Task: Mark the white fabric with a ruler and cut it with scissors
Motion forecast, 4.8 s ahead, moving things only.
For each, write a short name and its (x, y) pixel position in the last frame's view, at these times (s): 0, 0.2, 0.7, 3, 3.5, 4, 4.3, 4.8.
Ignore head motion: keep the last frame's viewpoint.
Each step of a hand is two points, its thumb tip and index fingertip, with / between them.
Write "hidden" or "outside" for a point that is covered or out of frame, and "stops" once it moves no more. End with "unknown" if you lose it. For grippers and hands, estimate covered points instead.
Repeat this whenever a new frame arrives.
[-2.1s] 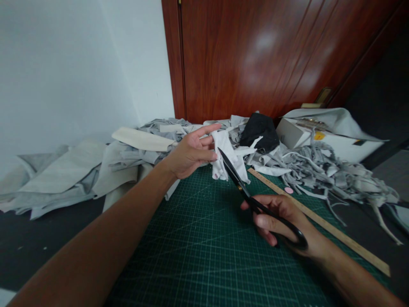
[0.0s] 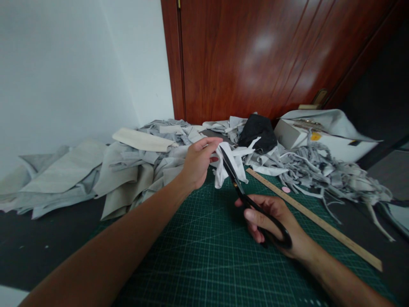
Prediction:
black scissors: (244, 198) (244, 196) (246, 193) (241, 193) (240, 194) (238, 196) (237, 198) (236, 200)
small white fabric piece: (223, 162) (224, 163) (226, 169) hidden (224, 168) (223, 169) stops
left hand: (219, 143)/(224, 142) (224, 148)/(225, 142) (230, 149)/(224, 152) unknown
right hand: (241, 212)/(236, 211) (241, 210)/(237, 209) (239, 202)/(239, 205) (231, 200)/(232, 202) (230, 204)/(232, 203) (227, 208)/(231, 205) (225, 211)/(229, 207) (224, 212)/(229, 211)

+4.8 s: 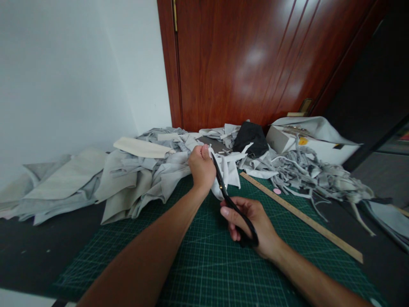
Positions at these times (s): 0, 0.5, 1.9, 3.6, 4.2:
black scissors: (228, 200) (228, 197) (237, 192) (238, 191) (234, 197)
small white fabric piece: (216, 176) (218, 177) (227, 173) (236, 160) (234, 157)
left hand: (204, 145)/(209, 156) (207, 149)/(207, 152) (223, 150)/(224, 157) (225, 150)/(227, 157) (216, 145)/(217, 149)
right hand: (216, 211)/(222, 212) (222, 206)/(223, 211) (228, 201)/(230, 201) (233, 199)/(230, 206) (228, 204)/(227, 209)

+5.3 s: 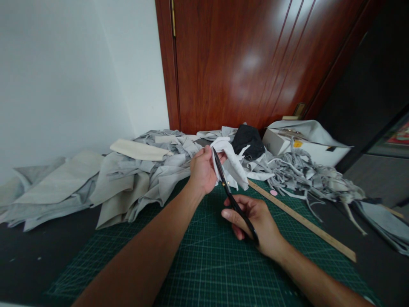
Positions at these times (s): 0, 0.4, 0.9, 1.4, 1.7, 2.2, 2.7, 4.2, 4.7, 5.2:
small white fabric piece: (229, 159) (229, 161) (228, 161) (221, 166) (217, 169) (213, 169) (212, 171) (200, 173) stops
right hand: (217, 214)/(224, 209) (222, 210)/(225, 211) (218, 213)/(223, 209) (218, 216)/(223, 212) (215, 221)/(223, 216) (217, 220)/(222, 214) (219, 215)/(223, 212) (231, 221)/(226, 218) (237, 229)/(225, 217) (227, 219)/(223, 215)

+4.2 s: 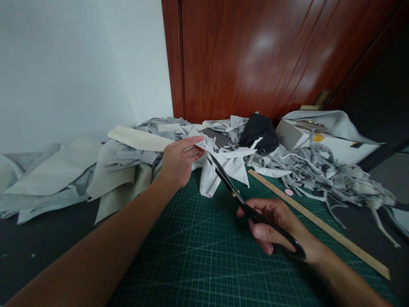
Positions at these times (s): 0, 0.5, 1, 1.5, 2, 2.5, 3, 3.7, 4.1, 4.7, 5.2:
black scissors: (245, 208) (246, 209) (243, 206) (244, 206) (244, 204) (242, 208) (242, 206) (243, 203) (245, 201) (239, 209) (235, 215)
small white fabric piece: (209, 168) (207, 167) (208, 168) (213, 167) (215, 167) (215, 168) (220, 164) (223, 162) (224, 167) (213, 171) (213, 173)
left hand: (201, 142)/(202, 140) (206, 149)/(203, 134) (210, 149)/(206, 139) (218, 152)/(214, 135) (221, 153)/(216, 133) (221, 152)/(216, 131) (227, 155)/(220, 131) (228, 160)/(218, 131) (231, 163)/(214, 137) (209, 144)/(217, 164) (212, 145)/(213, 153)
right hand: (250, 231)/(239, 221) (259, 241)/(238, 221) (245, 227)/(235, 218) (245, 233)/(234, 217) (240, 227)/(235, 216) (240, 232)/(233, 219) (242, 230)/(231, 217) (241, 227)/(233, 214) (241, 219)/(235, 212) (232, 232)/(232, 220) (227, 250)/(229, 227)

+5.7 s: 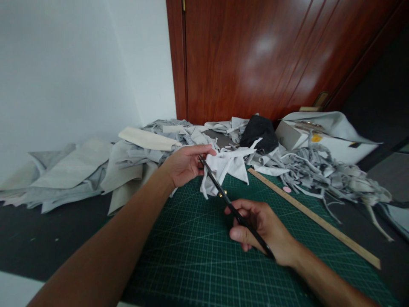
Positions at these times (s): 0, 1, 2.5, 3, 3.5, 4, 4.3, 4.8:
black scissors: (233, 210) (236, 205) (240, 203) stops
small white fabric piece: (213, 170) (211, 168) (214, 161) (209, 161) (210, 159) (213, 159) stops
left hand: (213, 147)/(215, 154) (209, 156)/(210, 141) (211, 157)/(216, 134) (211, 148)/(210, 135) (213, 156)/(214, 134) (216, 160)/(216, 135) stops
right hand: (224, 241)/(225, 219) (228, 228)/(228, 215) (236, 226)/(231, 212) (234, 228)/(230, 213) (233, 222)/(231, 210) (232, 224)/(230, 211) stops

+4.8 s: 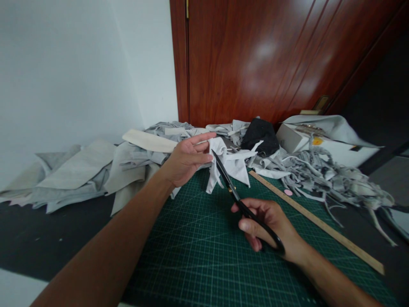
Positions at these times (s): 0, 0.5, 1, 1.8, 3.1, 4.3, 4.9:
left hand: (217, 160)/(219, 135) (215, 157)/(217, 133) (213, 158)/(217, 134) (213, 160)/(218, 133) (217, 161)/(221, 134) (216, 143)/(211, 148) (213, 156)/(214, 137)
right hand: (233, 225)/(231, 215) (237, 225)/(231, 217) (241, 225)/(230, 218) (234, 227)/(231, 220) (241, 225)/(230, 219) (234, 230)/(227, 223) (235, 227)/(231, 219)

